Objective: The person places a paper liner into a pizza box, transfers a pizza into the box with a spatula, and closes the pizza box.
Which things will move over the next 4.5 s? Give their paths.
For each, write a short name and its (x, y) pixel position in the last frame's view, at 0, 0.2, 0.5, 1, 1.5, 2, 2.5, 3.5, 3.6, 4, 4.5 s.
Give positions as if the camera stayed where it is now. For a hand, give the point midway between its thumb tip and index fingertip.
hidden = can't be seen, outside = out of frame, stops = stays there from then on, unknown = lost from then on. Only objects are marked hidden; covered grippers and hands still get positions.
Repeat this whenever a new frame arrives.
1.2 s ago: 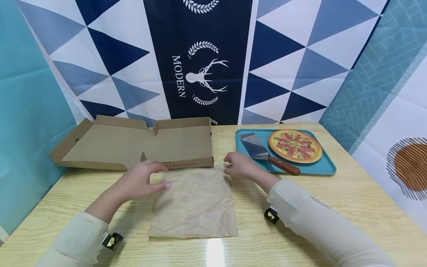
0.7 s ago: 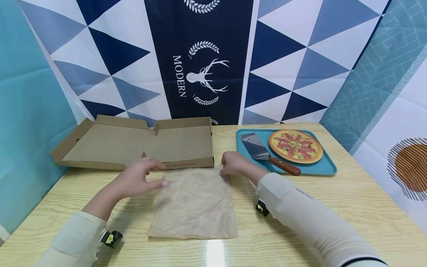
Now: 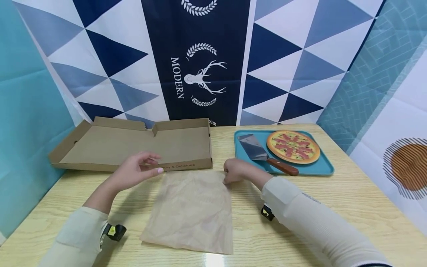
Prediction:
brown paper liner: (193, 208) (194, 209) (199, 208) (203, 205) (207, 200) (203, 183) (196, 169) (201, 165) (202, 165) (201, 163) (200, 162)
left hand: (168, 164) (169, 162) (168, 158) (167, 154) (165, 148) (166, 146) (177, 165) stops
right hand: (234, 178) (237, 180) (240, 178) (240, 172) (244, 162) (244, 150) (240, 140) (245, 137) stops

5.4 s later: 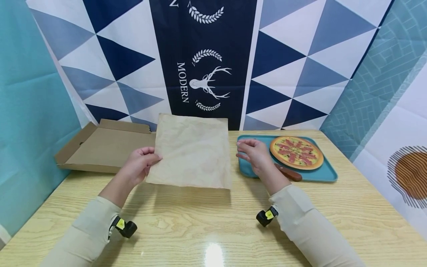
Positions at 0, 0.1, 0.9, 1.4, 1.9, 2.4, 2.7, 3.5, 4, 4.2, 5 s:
brown paper liner: (191, 151) (189, 149) (178, 140) (177, 136) (174, 133) (175, 137) (176, 136) (183, 138) (186, 139) (187, 139) (185, 143)
left hand: (168, 155) (165, 154) (156, 144) (157, 139) (155, 136) (157, 135) (160, 135) (167, 134) (171, 134) (171, 134) (170, 139)
right hand: (244, 143) (242, 144) (233, 149) (229, 152) (226, 155) (223, 155) stops

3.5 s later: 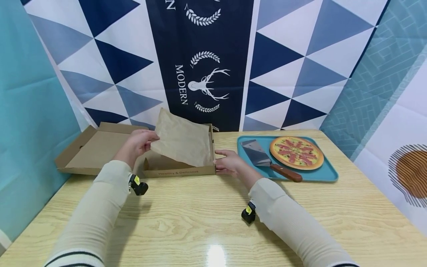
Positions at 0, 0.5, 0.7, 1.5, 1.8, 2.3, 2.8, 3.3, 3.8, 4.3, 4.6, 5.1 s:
brown paper liner: (182, 140) (185, 140) (186, 140) (184, 145) (184, 146) stops
left hand: (166, 137) (170, 136) (170, 136) (170, 141) (170, 143) (168, 141) (167, 145) (169, 147) (169, 146) (178, 143) (181, 145) (184, 149)

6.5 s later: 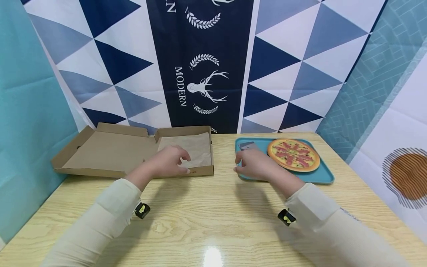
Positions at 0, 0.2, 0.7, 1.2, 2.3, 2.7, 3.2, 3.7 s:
metal spatula with wooden handle: (249, 146) (249, 146) (249, 146) (267, 166) (275, 171) (278, 172) (277, 168) (288, 171)
left hand: (197, 166) (200, 169) (207, 175) (212, 180) (214, 183) (215, 184) (215, 184) (219, 185)
right hand: (242, 167) (250, 166) (265, 161) (278, 168) (289, 186) (295, 186) (300, 184) (314, 183)

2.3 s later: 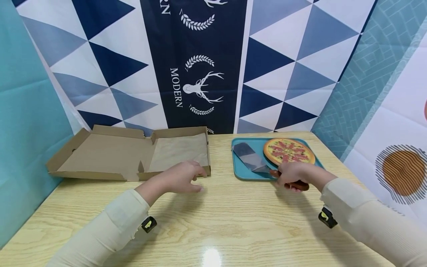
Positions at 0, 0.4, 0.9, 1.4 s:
metal spatula with wooden handle: (267, 170) (270, 170) (269, 167) (279, 169)
right hand: (285, 185) (291, 184) (295, 183) (309, 182)

